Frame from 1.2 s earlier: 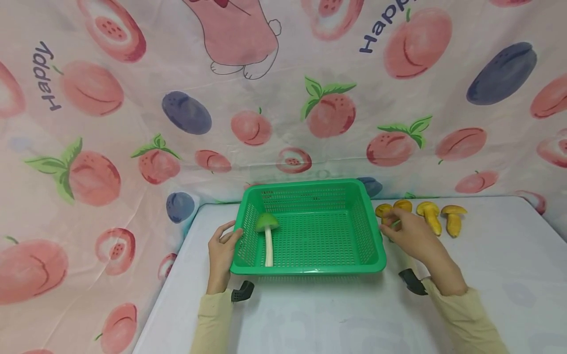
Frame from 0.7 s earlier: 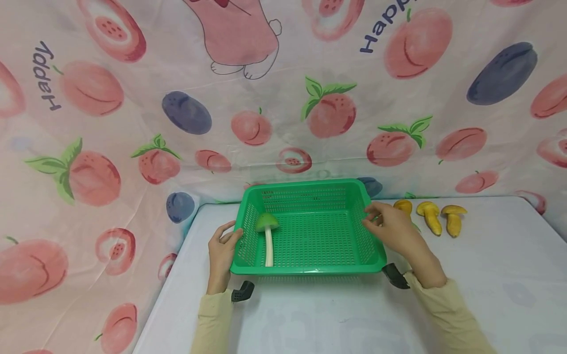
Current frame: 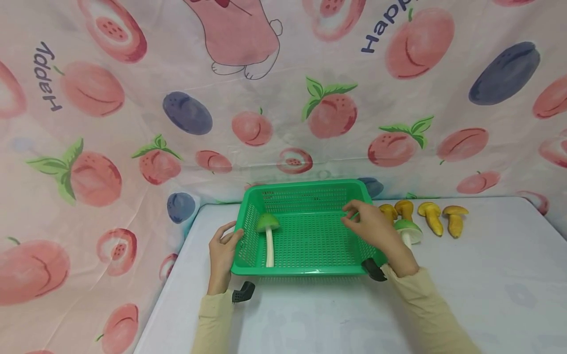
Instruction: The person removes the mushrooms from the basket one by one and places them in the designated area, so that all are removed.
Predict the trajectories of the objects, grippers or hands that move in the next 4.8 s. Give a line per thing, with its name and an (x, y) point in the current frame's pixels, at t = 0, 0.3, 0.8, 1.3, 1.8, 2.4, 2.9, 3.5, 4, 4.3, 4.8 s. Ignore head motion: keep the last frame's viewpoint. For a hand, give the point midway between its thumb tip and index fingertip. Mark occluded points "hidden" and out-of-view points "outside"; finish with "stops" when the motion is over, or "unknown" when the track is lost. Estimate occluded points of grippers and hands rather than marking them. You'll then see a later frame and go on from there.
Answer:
right hand: (343, 215) (334, 215) (322, 215) (309, 217) (299, 219) (283, 223) (277, 226) (275, 231) stops

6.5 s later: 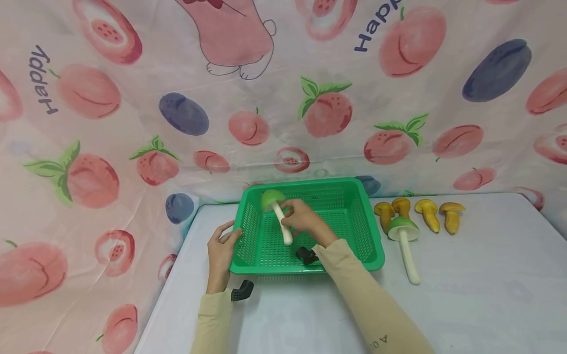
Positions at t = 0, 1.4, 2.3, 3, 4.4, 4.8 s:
green-capped toy mushroom with white stem: (278, 211) (308, 207) (339, 211) (368, 210) (425, 216) (438, 228)
right hand: (282, 214) (311, 210) (342, 213) (371, 212) (427, 222) (441, 232)

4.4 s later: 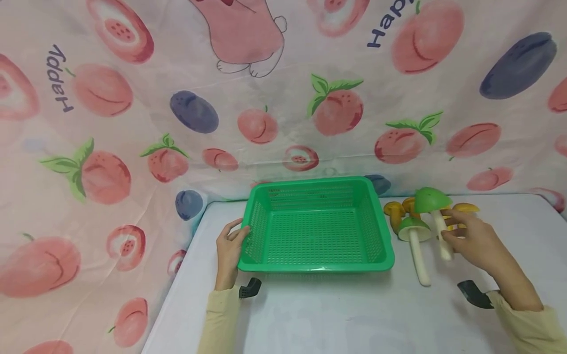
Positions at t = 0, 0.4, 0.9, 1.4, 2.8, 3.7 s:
green-capped toy mushroom with white stem: (438, 217) (451, 229) (459, 238) (456, 244) stops
left hand: (247, 221) (248, 221) (247, 221) (247, 221) (247, 221) (233, 217)
right hand: (440, 223) (454, 234) (462, 244) (460, 250) (460, 247) (447, 230)

